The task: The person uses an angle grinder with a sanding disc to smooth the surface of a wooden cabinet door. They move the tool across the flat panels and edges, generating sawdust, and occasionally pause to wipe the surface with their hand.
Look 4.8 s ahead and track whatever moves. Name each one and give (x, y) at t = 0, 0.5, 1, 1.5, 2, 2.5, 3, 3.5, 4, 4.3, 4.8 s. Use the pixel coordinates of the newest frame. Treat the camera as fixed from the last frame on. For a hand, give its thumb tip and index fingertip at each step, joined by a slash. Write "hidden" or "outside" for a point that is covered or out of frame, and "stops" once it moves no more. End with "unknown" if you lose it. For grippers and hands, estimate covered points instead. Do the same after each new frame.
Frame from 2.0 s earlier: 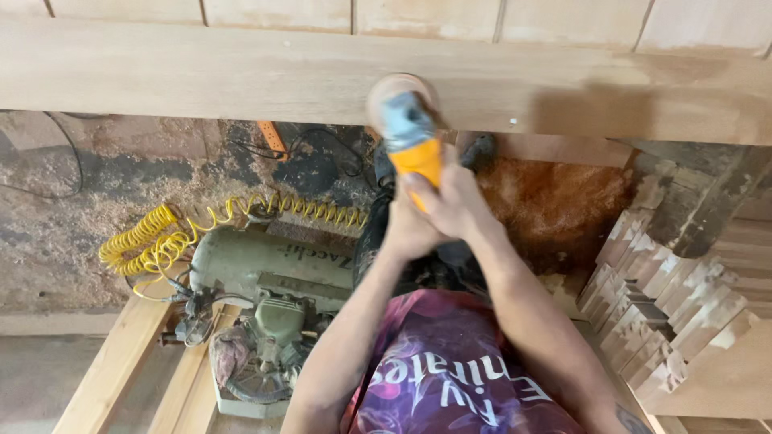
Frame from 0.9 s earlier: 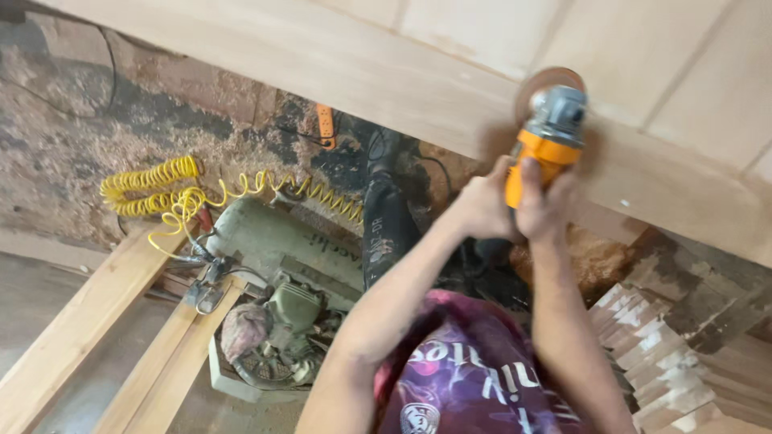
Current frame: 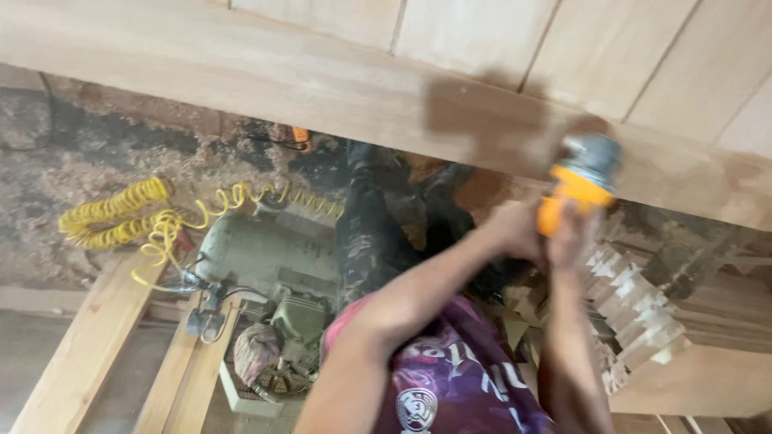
orange angle grinder with sanding disc: (575, 193) (611, 283) (603, 286) (665, 325) (751, 325) (751, 282) (652, 206) (765, 234) (744, 229) (706, 213) (696, 208)
left hand: (546, 267)/(543, 192) (305, 41)/outside (390, 85)/(383, 45) (619, 216)/(627, 186) (523, 95)/(481, 83) (643, 215)/(654, 192) (514, 116)/(515, 91) (542, 121)/(528, 87) (659, 237)/(662, 192) (693, 280)/(710, 207) (684, 271)/(685, 224)
right hand: (572, 204)/(569, 190) (598, 287)/(616, 265) (593, 296)/(604, 271) (658, 329)/(675, 307) (738, 328)/(755, 316) (720, 281)/(746, 265) (637, 224)/(655, 206) (738, 238)/(754, 228) (717, 232)/(732, 223) (673, 215)/(693, 212) (686, 219)/(702, 210)

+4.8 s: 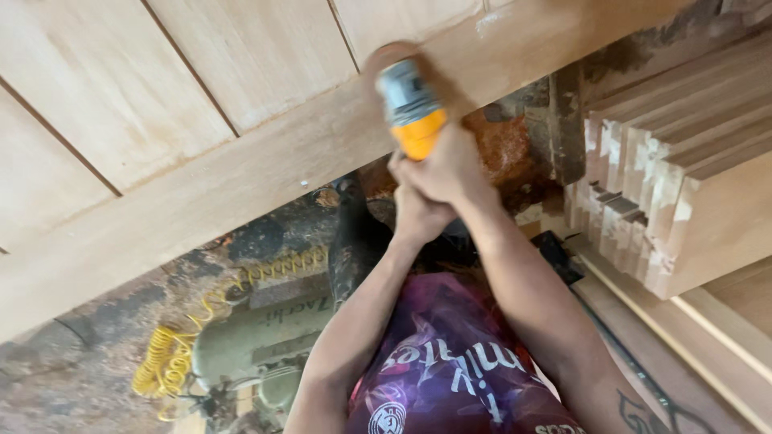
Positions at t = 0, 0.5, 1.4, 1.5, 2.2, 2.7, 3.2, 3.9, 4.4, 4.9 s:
orange angle grinder with sanding disc: (416, 130) (558, 67) (436, 122) (482, 102) (668, 23) (457, 109) (530, 111) (695, 29) (505, 99) (403, 181)
left hand: (467, 195)/(428, 149) (554, 155)/(520, 70) (495, 182)/(479, 159) (529, 172)/(510, 150) (671, 114)/(634, 87) (509, 170)/(479, 148) (575, 169)/(547, 147) (694, 107)/(655, 75) (545, 162)/(521, 139) (476, 220)/(454, 198)
right hand: (399, 158)/(427, 124) (524, 80)/(533, 61) (429, 151)/(458, 110) (464, 130)/(495, 88) (638, 46)/(656, 21) (451, 144)/(463, 124) (517, 137)/(539, 101) (662, 48)/(699, 15) (495, 127)/(527, 86) (417, 211)/(433, 167)

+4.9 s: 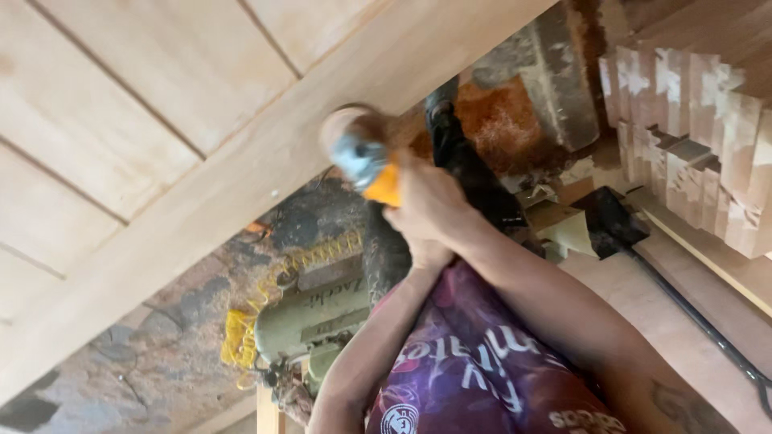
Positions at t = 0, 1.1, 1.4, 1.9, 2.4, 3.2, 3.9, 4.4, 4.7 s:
orange angle grinder with sanding disc: (376, 178) (648, 7) (482, 107) (314, 212) (425, 160) (498, 95) outside (518, 41) outside
left hand: (462, 209)/(439, 187) (644, 112)/(620, 80) (525, 173)/(510, 145) (386, 235)/(366, 212) (461, 229)/(437, 192) (550, 161)/(537, 132) (706, 39)/outside (518, 91)/(518, 54) (679, 51)/(645, 18)
right hand: (389, 210)/(404, 161) (618, 29)/outside (470, 132)/(502, 96) (313, 238)/(335, 197) (410, 182)/(436, 153) (491, 114)/(516, 91) outside (524, 52)/(544, 19) outside

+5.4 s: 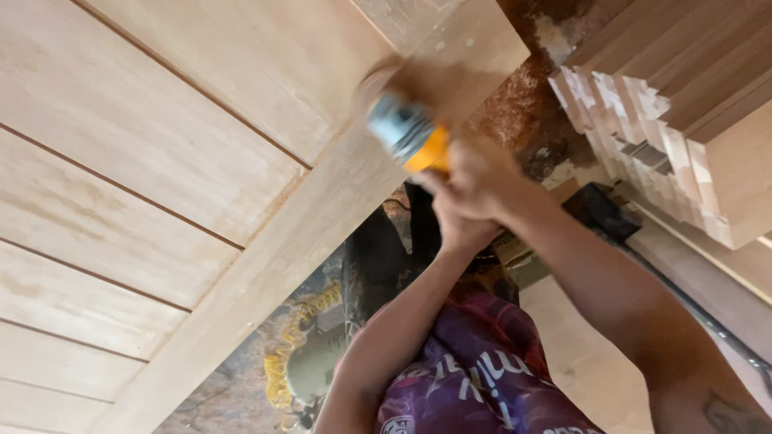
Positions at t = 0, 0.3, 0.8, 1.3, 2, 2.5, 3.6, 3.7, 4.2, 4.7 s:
orange angle grinder with sanding disc: (422, 147) (473, 108) (515, 56) (472, 87) (469, 79) (451, 106) (483, 103) (514, 82) (460, 136) (457, 172)
left hand: (492, 194)/(482, 162) (513, 186)/(488, 154) (563, 148)/(522, 98) (535, 153)/(513, 119) (537, 149)/(517, 120) (525, 153)/(509, 141) (534, 169)/(509, 134) (550, 173)/(515, 125) (537, 194)/(496, 156) (520, 202)/(504, 176)
right hand: (420, 168)/(425, 131) (452, 137)/(455, 116) (502, 75)/(513, 49) (462, 112)/(471, 86) (463, 105)/(469, 92) (455, 133)/(467, 106) (484, 132)/(510, 94) (510, 103)/(540, 59) (460, 170)/(471, 139) (460, 195)/(482, 160)

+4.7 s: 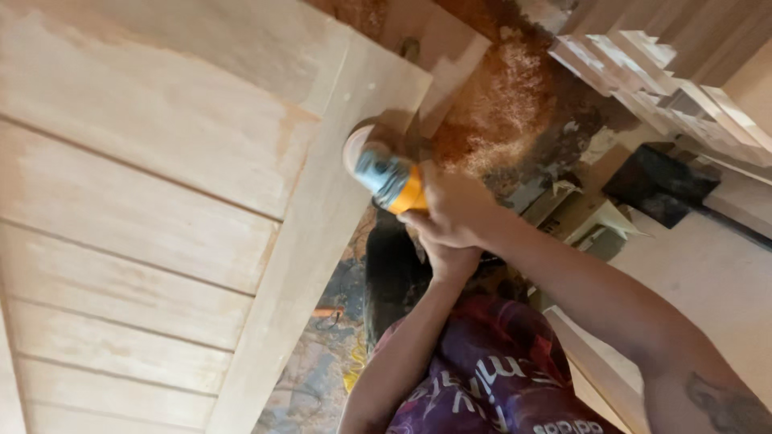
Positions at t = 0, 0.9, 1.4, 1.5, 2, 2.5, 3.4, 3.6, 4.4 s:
orange angle grinder with sanding disc: (403, 190) (446, 105) (313, 284) (303, 307) (286, 388) (381, 246) (487, 192) (504, 215) outside
left hand: (467, 208)/(453, 183) (499, 179)/(445, 147) (373, 309)/(326, 294) (362, 328)/(320, 315) (330, 391)/(312, 381) (444, 279)/(390, 256) (536, 258)/(478, 237) (572, 289)/(491, 267) (530, 297)/(539, 317)
right hand: (408, 213)/(431, 172) (419, 144)/(423, 123) (310, 304)/(318, 270) (300, 328)/(309, 296) (296, 399)/(296, 368) (367, 272)/(373, 243) (483, 207)/(481, 181) (502, 210)/(487, 184) outside

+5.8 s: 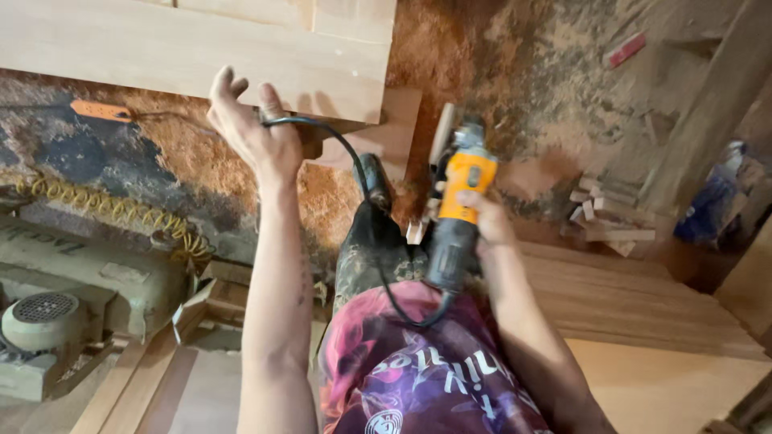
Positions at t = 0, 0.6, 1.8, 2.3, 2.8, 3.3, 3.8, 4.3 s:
orange angle grinder with sanding disc: (464, 193) (408, 172) (418, 110) (402, 153) (405, 146) (408, 111) (405, 150) (406, 165)
black power cord: (363, 187) (356, 160) (356, 160) (340, 170) (349, 167) (356, 157) (345, 171) (340, 176)
left hand: (253, 86)/(220, 73) (301, 36)/(268, 16) (284, 42)/(245, 25) (289, 36)/(252, 24) (295, 29)/(259, 16) (288, 37)/(254, 28) stops
right hand: (462, 197)/(450, 170) (405, 169)/(394, 151) (408, 108)/(405, 89) (391, 146)/(392, 132) (398, 142)/(395, 125) (396, 113)/(396, 102) (392, 145)/(392, 130) (394, 159)/(393, 143)

